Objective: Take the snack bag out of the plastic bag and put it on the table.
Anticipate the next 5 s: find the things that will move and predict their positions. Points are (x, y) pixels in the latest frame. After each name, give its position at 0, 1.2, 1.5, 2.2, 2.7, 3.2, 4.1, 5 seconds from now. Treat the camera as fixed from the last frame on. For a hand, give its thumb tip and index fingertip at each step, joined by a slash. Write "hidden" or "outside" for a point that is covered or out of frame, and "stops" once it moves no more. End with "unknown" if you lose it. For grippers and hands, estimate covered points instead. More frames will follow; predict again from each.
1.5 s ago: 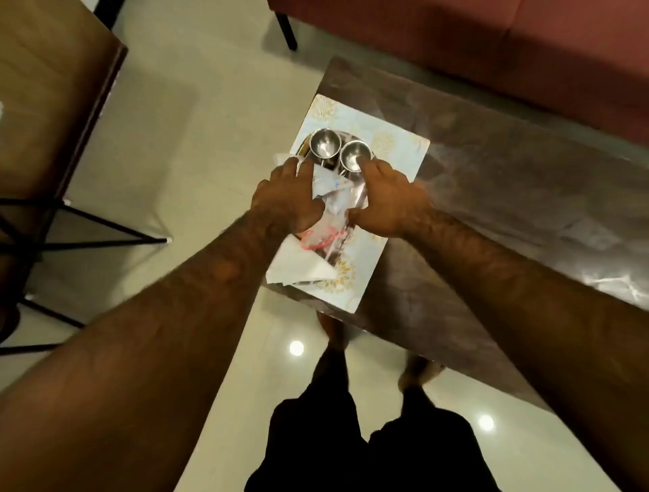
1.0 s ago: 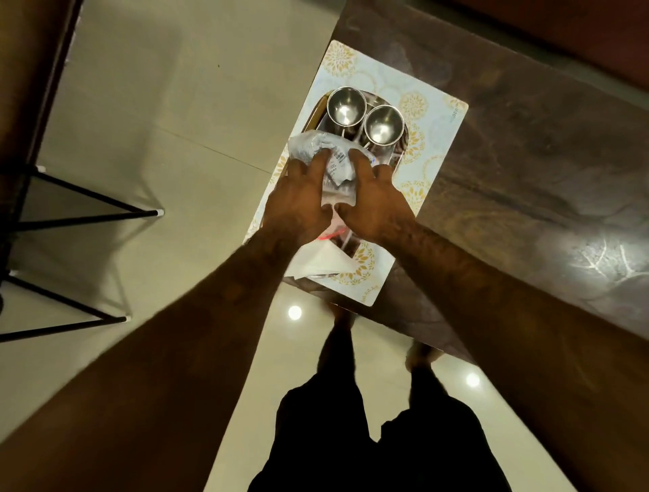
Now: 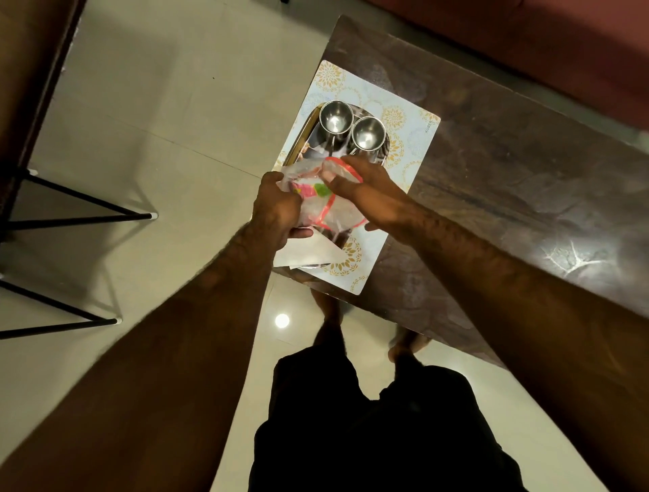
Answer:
clear plastic bag with red rim: (327, 193) (341, 191) (350, 184) (361, 193) (358, 193) (353, 193) (359, 165) (350, 174)
pink and green snack bag: (315, 190) (335, 200) (328, 203) (337, 196) hidden hidden (356, 203) (458, 232)
left hand: (306, 187)/(292, 176) (303, 196)/(314, 168) (297, 190)/(314, 170) (336, 207)/(330, 157) (327, 206)/(326, 154) (333, 173)/(326, 192) (325, 163)/(325, 191) (330, 208)/(312, 178)
right hand: (329, 185)/(340, 160) (378, 189)/(388, 131) (357, 216)/(339, 210) (345, 218)/(342, 179) (314, 193)/(327, 175) (323, 188)/(364, 149) (338, 211)/(347, 194) (440, 234)/(483, 203)

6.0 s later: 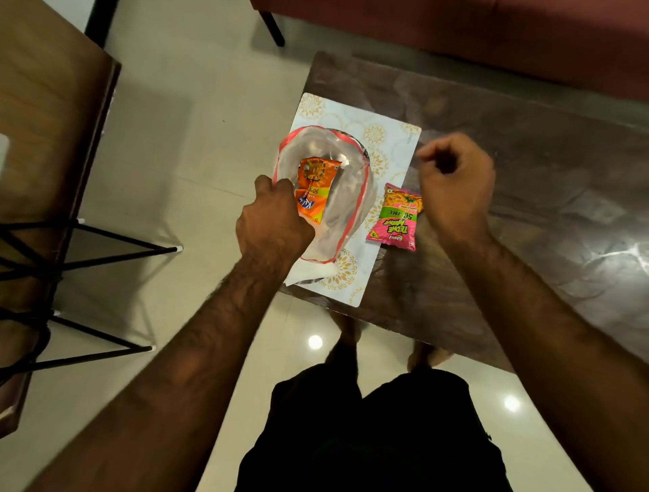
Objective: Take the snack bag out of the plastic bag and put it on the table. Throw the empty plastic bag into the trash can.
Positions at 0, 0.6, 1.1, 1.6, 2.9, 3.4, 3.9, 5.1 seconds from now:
clear plastic bag with red rim: (324, 191) (328, 188) (314, 198) (322, 204) (339, 196) (337, 223) (340, 217) (401, 232)
orange snack bag: (315, 189) (301, 190) (313, 176) (312, 186) (418, 222) (407, 271) (378, 261) (384, 266)
left hand: (302, 221)/(288, 189) (292, 216)/(287, 191) (286, 227)/(289, 201) (297, 232)/(291, 202) (314, 226)/(305, 228) (309, 247)/(286, 231) (310, 247)/(290, 217) (381, 181)/(394, 173)
right hand: (430, 164)/(414, 152) (304, 204)/(305, 194) (290, 204)/(302, 181) (296, 190)/(312, 186) (439, 202)/(438, 161) (418, 255)/(423, 239) (391, 254)/(408, 233) (400, 189)/(414, 145)

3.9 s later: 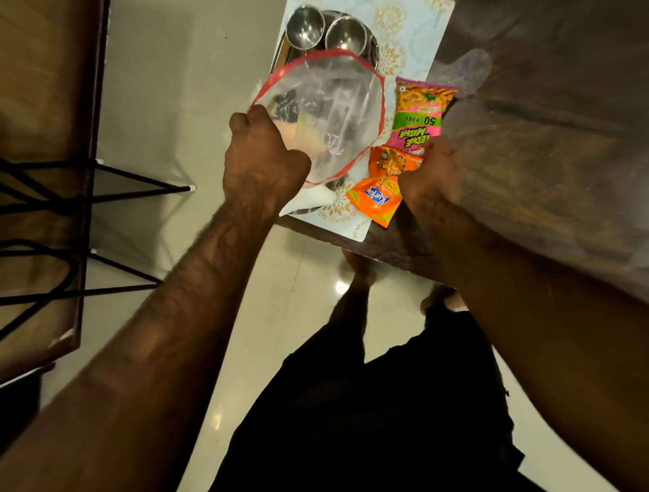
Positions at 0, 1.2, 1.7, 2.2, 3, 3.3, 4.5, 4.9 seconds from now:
clear plastic bag with red rim: (324, 117) (373, 107) (443, 31) (560, 104) outside outside outside outside
left hand: (285, 157)/(263, 121) (346, 11)/outside outside outside outside outside outside outside
right hand: (399, 174)/(424, 149) outside outside outside outside outside outside outside

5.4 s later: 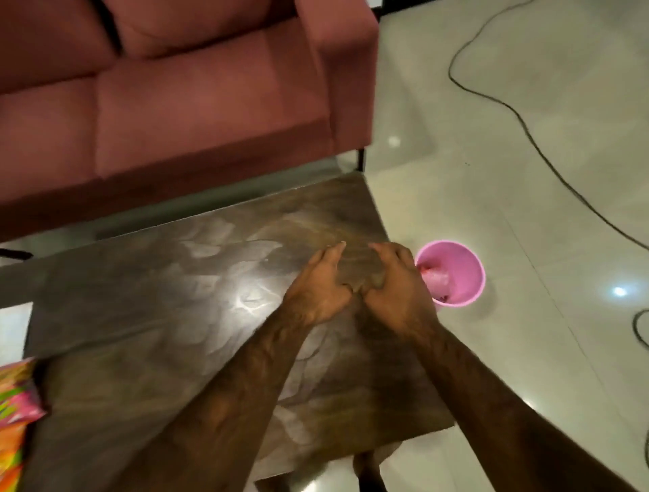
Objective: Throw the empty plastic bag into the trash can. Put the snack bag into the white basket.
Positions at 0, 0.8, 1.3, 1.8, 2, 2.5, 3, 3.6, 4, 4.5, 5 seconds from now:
pink and green snack bag: (14, 392) (14, 392) (14, 392) (14, 392) (14, 392) (14, 392) (14, 392) (1, 397) outside outside outside
orange snack bag: (9, 456) (9, 456) (9, 456) (9, 456) outside outside outside outside outside stops
left hand: (357, 286)/(343, 240) outside outside outside outside outside outside outside outside outside outside
right hand: (365, 287)/(370, 244) outside outside outside outside outside outside outside/(2, 371) outside outside outside

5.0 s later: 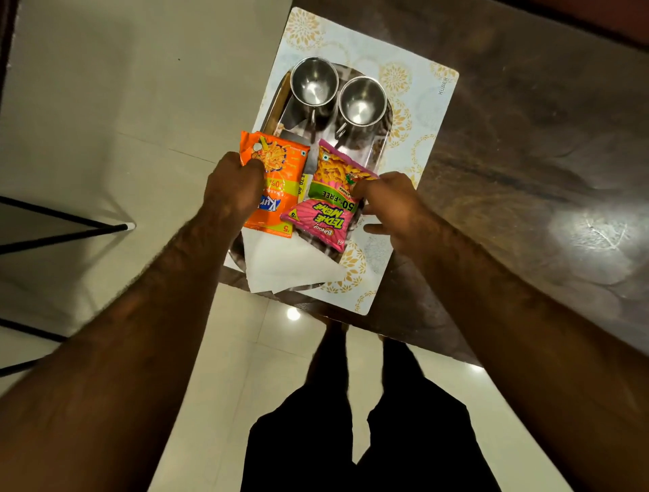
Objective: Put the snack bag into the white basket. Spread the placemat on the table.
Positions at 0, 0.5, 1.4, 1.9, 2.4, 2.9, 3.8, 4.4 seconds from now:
pink and green snack bag: (333, 197) (340, 209) (457, 260) (456, 262) (440, 258) (346, 210) (320, 201) (320, 201)
orange snack bag: (274, 185) (287, 186) (417, 239) (409, 237) (415, 233) (318, 192) (279, 187) (279, 187)
steel tray with cups and napkin: (311, 181) (321, 181) (441, 228) (444, 230) (444, 230) (444, 230) (444, 230) (432, 232)
left hand: (255, 159)/(252, 166) (257, 163)/(255, 164) (390, 224)/(386, 223) (393, 220)/(379, 216) (409, 228)/(409, 226) (308, 189)/(322, 183) (386, 257)/(386, 246) (367, 268)/(375, 218)
right hand: (353, 189)/(363, 190) (356, 200)/(370, 182) (473, 256)/(475, 235) (484, 241)/(499, 226) (444, 230)/(451, 217) (358, 189)/(364, 173) (454, 256)/(453, 234) (466, 277)/(460, 265)

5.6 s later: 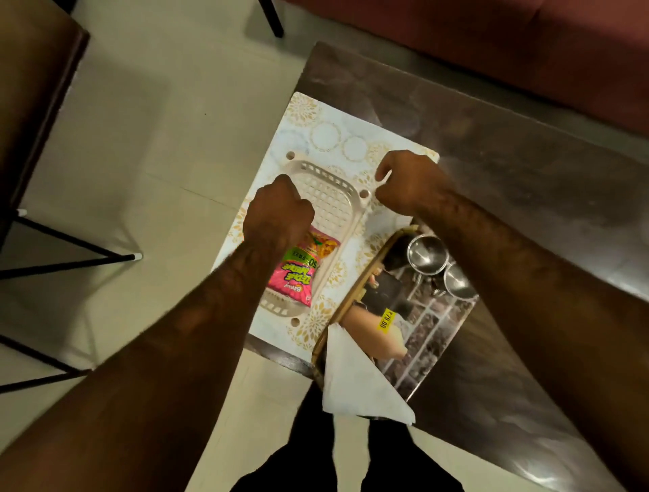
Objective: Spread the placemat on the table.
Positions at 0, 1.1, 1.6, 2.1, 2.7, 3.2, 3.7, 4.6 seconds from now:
pink and green snack bag: (302, 266) (302, 266) (290, 268) (288, 278) (292, 288) stops
orange snack bag: (264, 244) (264, 244) (263, 246) (255, 262) (252, 274) stops
white plastic basket: (304, 233) (304, 233) (289, 247) (281, 261) (280, 274) stops
white placemat with gold floral pattern: (324, 228) (318, 236) (317, 242) (318, 172) (319, 73) hidden outside outside
left hand: (297, 203)/(293, 201) (262, 207)/(258, 201) (266, 216)/(260, 203) (252, 225)/(252, 210) (254, 215)/(241, 205) (196, 125)/(180, 133) (190, 146)/(159, 157) (594, 341)/(598, 299)
right hand: (375, 190)/(380, 175) (379, 184)/(403, 131) (379, 180)/(399, 139) (412, 91)/(402, 77) (458, 12)/outside unknown

